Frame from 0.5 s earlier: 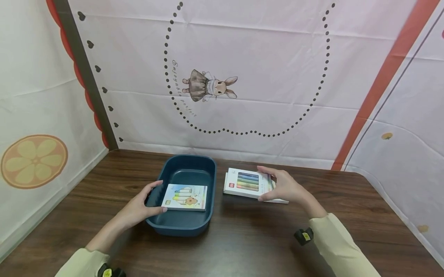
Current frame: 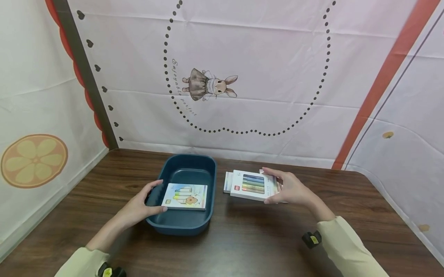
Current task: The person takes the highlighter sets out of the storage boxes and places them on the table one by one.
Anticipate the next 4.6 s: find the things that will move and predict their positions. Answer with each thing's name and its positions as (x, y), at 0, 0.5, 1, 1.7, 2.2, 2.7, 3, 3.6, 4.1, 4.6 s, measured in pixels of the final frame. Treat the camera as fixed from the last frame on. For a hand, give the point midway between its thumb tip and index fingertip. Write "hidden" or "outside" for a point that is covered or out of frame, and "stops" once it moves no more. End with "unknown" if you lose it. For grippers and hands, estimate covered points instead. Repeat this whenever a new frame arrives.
white highlighter box with window and red logo: (253, 186) (259, 190) (263, 197) (263, 204) (264, 208) stops
right hand: (261, 186) (266, 190) (270, 195) (270, 202) (271, 207) (272, 210) (272, 212) (272, 212) (271, 210) (269, 208)

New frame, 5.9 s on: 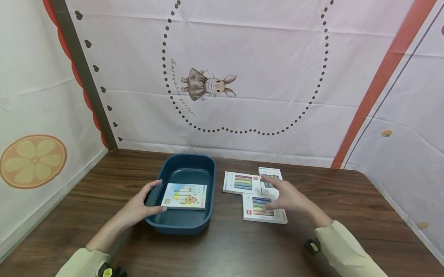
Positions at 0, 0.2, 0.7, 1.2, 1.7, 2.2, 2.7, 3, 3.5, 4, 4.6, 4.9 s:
right hand: (259, 193) (256, 189) (244, 180) (231, 178) (214, 178) (200, 181) (192, 184) (189, 186) (185, 191) (184, 194) stops

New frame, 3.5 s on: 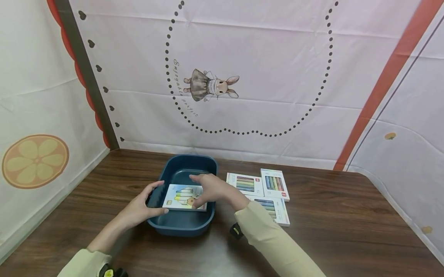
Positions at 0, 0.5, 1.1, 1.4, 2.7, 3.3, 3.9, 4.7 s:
highlighter box with cartoon lion: (186, 198) (186, 198) (185, 197) (185, 197) (188, 191) (195, 190) (212, 191) (231, 203)
right hand: (187, 192) (186, 195) (186, 197) (186, 197) (190, 190) (197, 187) (214, 189) (234, 199)

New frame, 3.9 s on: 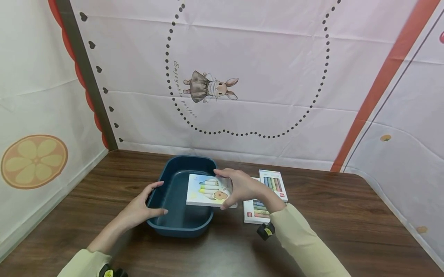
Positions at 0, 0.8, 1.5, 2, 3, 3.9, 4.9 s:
highlighter box with cartoon lion: (212, 191) (230, 203) (238, 214) (248, 215) (272, 217) (288, 223) (306, 239)
right hand: (213, 189) (233, 199) (241, 209) (250, 211) (272, 215) (288, 219) (305, 235)

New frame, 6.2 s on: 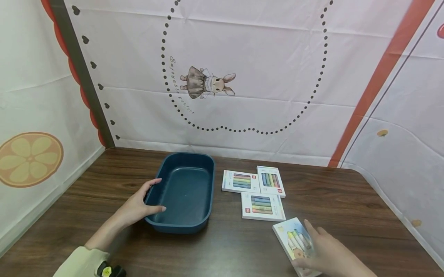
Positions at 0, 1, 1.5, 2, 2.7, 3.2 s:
highlighter box with cartoon lion: (299, 246) (299, 246) (298, 247) (292, 248) (284, 247) (284, 247)
right hand: (298, 244) (309, 247) (306, 248) (300, 253) (291, 252) (291, 252)

